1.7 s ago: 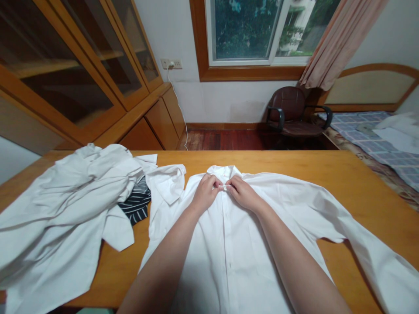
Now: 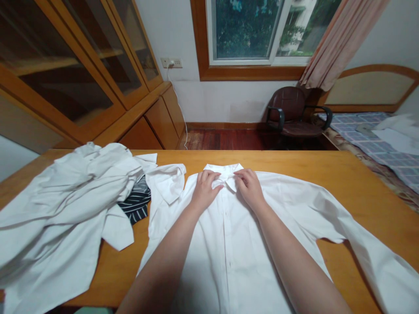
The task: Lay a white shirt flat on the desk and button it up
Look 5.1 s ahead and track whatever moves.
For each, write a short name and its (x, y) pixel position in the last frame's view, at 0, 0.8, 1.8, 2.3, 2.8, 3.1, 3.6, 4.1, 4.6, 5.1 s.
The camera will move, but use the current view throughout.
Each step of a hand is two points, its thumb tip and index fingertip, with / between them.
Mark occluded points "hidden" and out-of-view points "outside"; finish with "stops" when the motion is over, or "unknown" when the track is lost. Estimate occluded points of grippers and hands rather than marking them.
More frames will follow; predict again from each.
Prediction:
white long-sleeved button-up shirt: (227, 237) (228, 236) (230, 244) (231, 248) (230, 246) (229, 243) (230, 240) (230, 239) (229, 237) (227, 235)
left hand: (220, 184)/(220, 175) (211, 170)/(208, 172) (215, 171)/(213, 163) (214, 182)/(219, 172) (207, 172)/(207, 174) (203, 165)/(203, 160) (220, 184)/(216, 171) (214, 177)/(211, 164) (225, 190)/(221, 175) (213, 183)/(207, 168)
right hand: (239, 178)/(234, 175) (241, 176)/(241, 172) (230, 186)/(224, 186) (241, 176)/(242, 164) (247, 173)/(249, 177) (249, 165)/(248, 161) (231, 186)/(233, 173) (243, 177)/(245, 164) (236, 192)/(232, 178) (248, 181)/(248, 169)

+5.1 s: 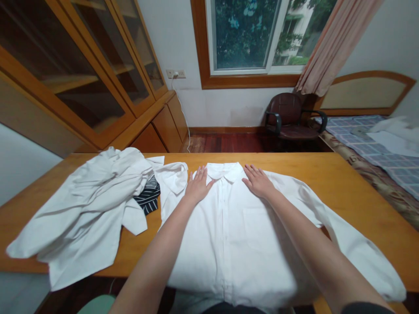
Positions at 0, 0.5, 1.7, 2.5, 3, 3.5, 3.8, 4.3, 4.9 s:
left hand: (213, 181)/(208, 169) (223, 192)/(226, 179) unknown
right hand: (244, 179)/(244, 169) (229, 193)/(226, 180) (251, 188)/(249, 177) (251, 187)/(249, 176) (252, 188)/(250, 187) (224, 209)/(228, 203) (225, 207)/(226, 203) (227, 204)/(227, 201) (228, 201)/(228, 204)

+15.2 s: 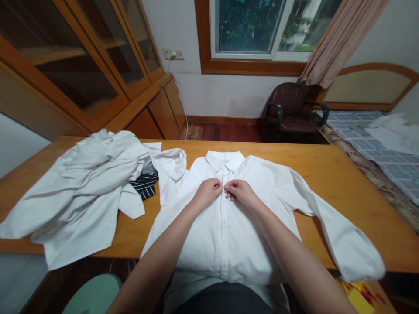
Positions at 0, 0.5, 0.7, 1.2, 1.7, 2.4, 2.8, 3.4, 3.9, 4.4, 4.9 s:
white long-sleeved button-up shirt: (225, 213) (224, 213) (224, 213) (225, 213) (225, 210) (224, 199) (224, 198) (224, 198) (225, 191) stops
left hand: (221, 188)/(221, 192) (220, 187)/(220, 190) (220, 187)/(220, 183) (221, 196)/(228, 185) (219, 179)/(222, 168) (221, 168)/(223, 159) (221, 166)/(223, 157) (208, 178)/(212, 172) (209, 176)/(214, 168) (208, 174)/(213, 166) (207, 173)/(212, 167)
right hand: (222, 186)/(226, 191) (223, 186)/(226, 190) (226, 184)/(227, 187) (232, 190)/(226, 181) (235, 186)/(232, 174) (231, 173)/(228, 163) (246, 176)/(243, 167) (254, 177)/(251, 167) (252, 168)/(249, 159) (254, 165)/(251, 158) (248, 181)/(243, 174)

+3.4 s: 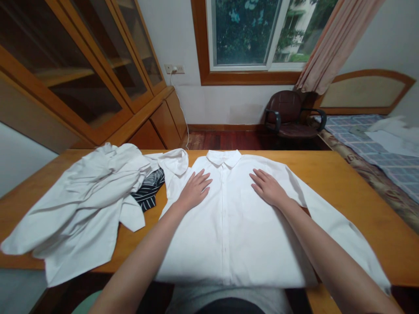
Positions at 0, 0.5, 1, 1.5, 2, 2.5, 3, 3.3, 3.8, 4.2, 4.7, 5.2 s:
white long-sleeved button-up shirt: (225, 208) (225, 201) (225, 199) (226, 202) (226, 202) (226, 202) (225, 202) (225, 202) stops
left hand: (208, 188)/(212, 181) (209, 186)/(213, 178) (208, 183)/(213, 176) (207, 183)/(212, 176) (222, 199)/(223, 199) (215, 196)/(219, 196) (214, 196)/(219, 196) (220, 200)/(222, 201) stops
right hand: (253, 185)/(251, 175) (251, 177)/(249, 168) (254, 173)/(250, 166) (247, 190)/(242, 183) (241, 201)/(236, 199) (223, 208)/(227, 204) (227, 205)/(228, 203) (228, 203)/(229, 205) (229, 201)/(228, 204) stops

